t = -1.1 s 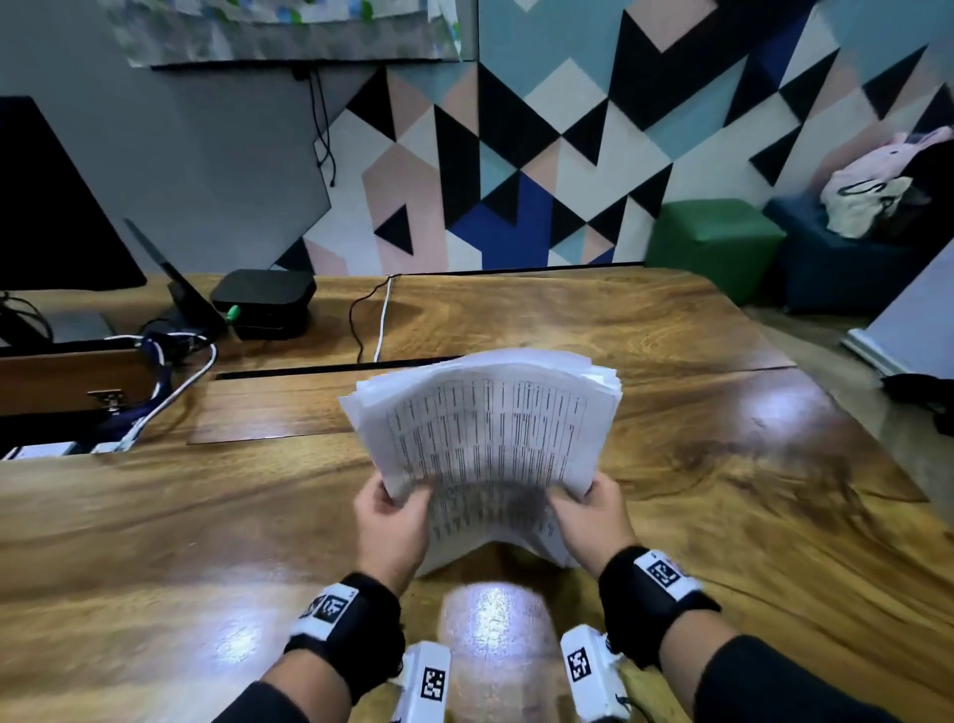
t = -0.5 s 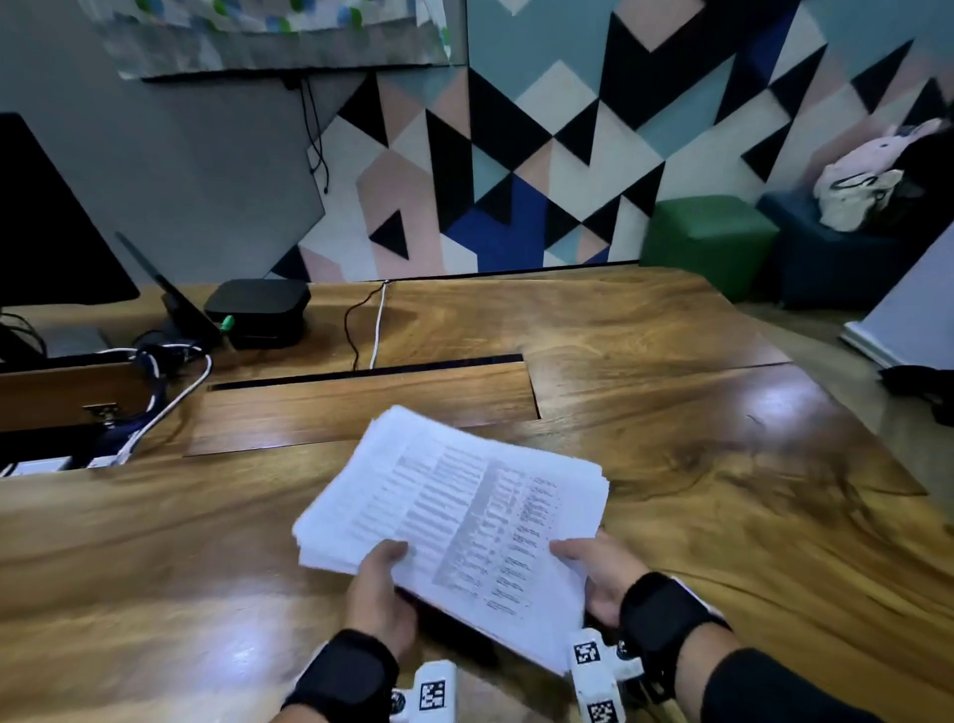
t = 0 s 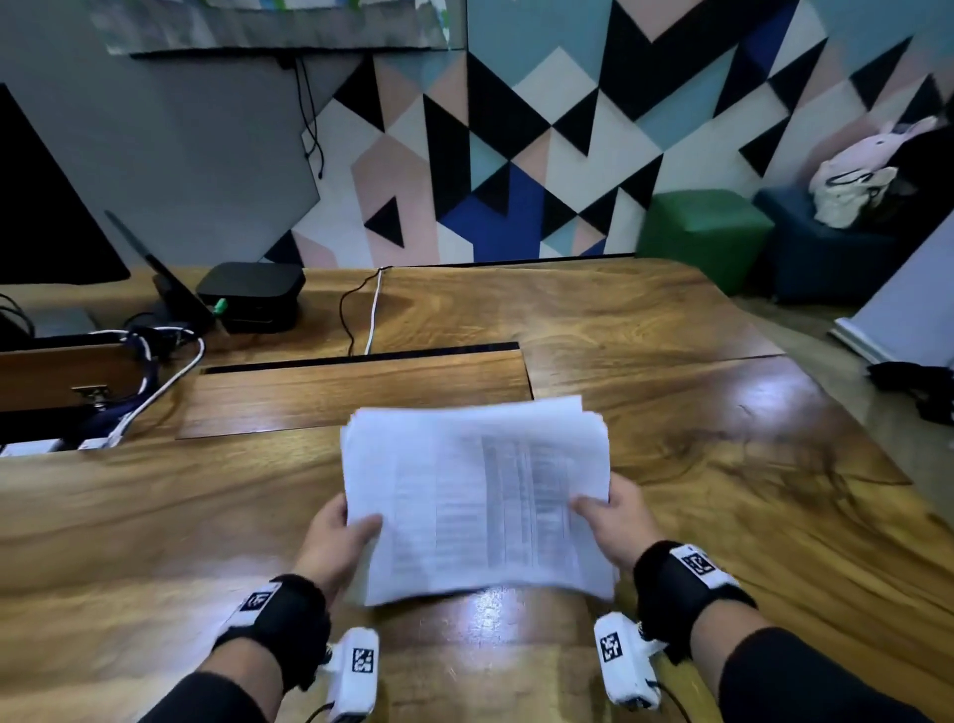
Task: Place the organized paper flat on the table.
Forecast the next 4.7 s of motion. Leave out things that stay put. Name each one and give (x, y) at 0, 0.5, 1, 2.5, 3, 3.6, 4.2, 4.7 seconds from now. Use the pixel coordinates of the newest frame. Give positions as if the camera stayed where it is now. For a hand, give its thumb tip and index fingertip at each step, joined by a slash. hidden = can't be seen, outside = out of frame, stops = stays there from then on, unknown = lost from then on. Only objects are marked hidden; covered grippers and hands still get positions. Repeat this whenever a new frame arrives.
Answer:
stack of printed paper: (477, 501) (478, 486) (476, 498) (481, 480) (474, 479) (496, 442) (481, 434) (474, 452)
left hand: (378, 525)/(381, 509) (360, 501)/(356, 484) (358, 504)/(354, 485) (363, 490)/(359, 471) (345, 490)/(344, 470) (420, 433)/(434, 409) (400, 455)/(404, 438) (388, 480)/(394, 456)
right hand: (573, 500)/(565, 492) (591, 472)/(587, 464) (600, 439)/(598, 429) (594, 479)/(591, 463) (591, 469)/(591, 457) (545, 379)/(550, 374) (563, 422)/(555, 401) (563, 470)/(545, 462)

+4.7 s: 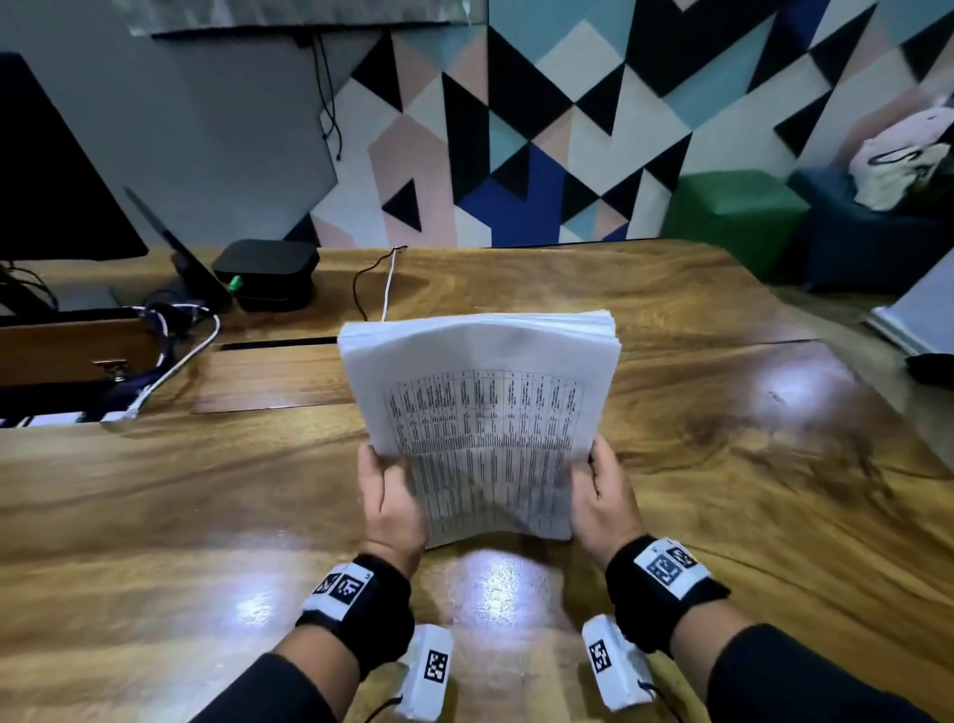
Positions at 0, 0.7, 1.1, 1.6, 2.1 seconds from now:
stack of printed paper: (483, 429) (494, 426) (507, 521) (502, 530) (504, 532)
left hand: (394, 456)/(400, 432) (417, 448)/(422, 454) (433, 526)/(440, 528) (417, 536)/(434, 534) (405, 581)/(428, 586)
right hand: (576, 450)/(557, 442) (579, 453)/(580, 463) (577, 524)/(577, 529) (575, 531)/(578, 534) (596, 559)/(588, 574)

